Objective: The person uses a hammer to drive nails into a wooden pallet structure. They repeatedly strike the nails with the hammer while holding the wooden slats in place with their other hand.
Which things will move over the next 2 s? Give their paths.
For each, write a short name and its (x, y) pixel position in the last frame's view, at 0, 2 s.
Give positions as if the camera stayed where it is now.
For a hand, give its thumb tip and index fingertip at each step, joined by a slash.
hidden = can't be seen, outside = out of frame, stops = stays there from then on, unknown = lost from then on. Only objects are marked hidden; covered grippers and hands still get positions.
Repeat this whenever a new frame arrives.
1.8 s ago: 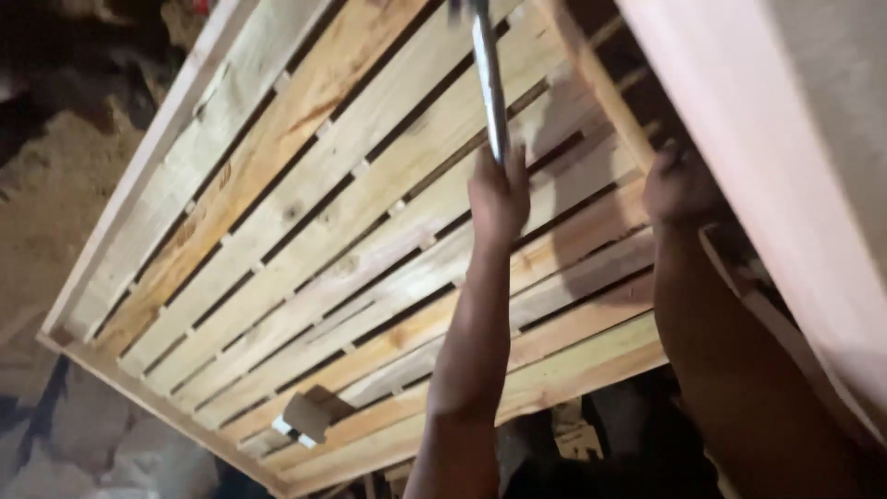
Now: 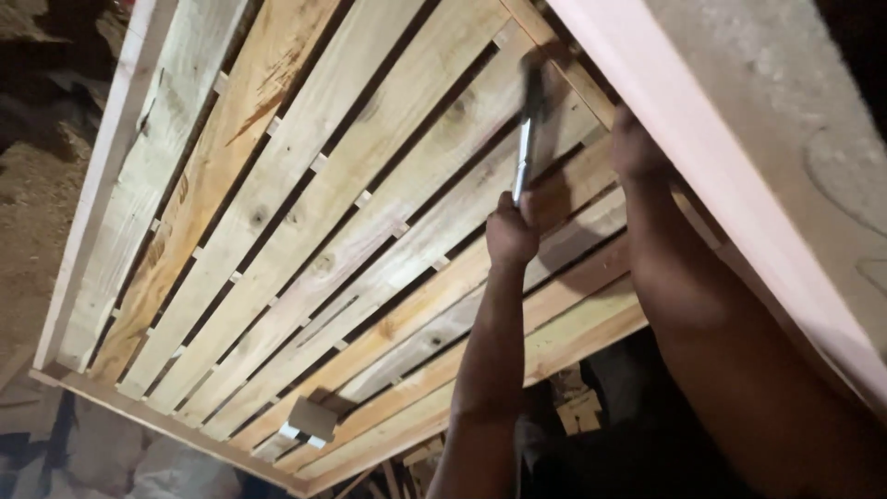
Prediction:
steel claw hammer: (527, 136) (568, 236)
left hand: (529, 200)/(521, 207) (576, 311)/(565, 308)
right hand: (633, 94)/(655, 88) (573, 225)/(551, 198)

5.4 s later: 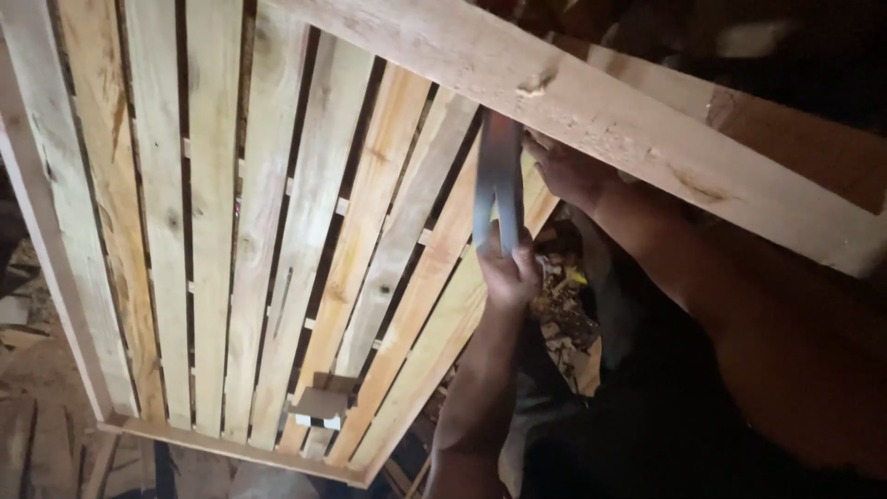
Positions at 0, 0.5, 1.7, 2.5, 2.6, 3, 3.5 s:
steel claw hammer: (500, 187) (527, 198) (432, 459) (417, 446) (406, 436) (390, 408) (409, 394)
left hand: (519, 225)/(517, 236) (520, 200)/(512, 218) (445, 484)/outside (444, 482)/(459, 486) (435, 473)/(449, 478) (414, 452)/(426, 455) (432, 437)/(441, 434)
right hand: (535, 163)/(521, 138) (538, 160)/(546, 160) (511, 431)/(522, 433) (375, 364)/(379, 360) (372, 369)/(373, 365) stops

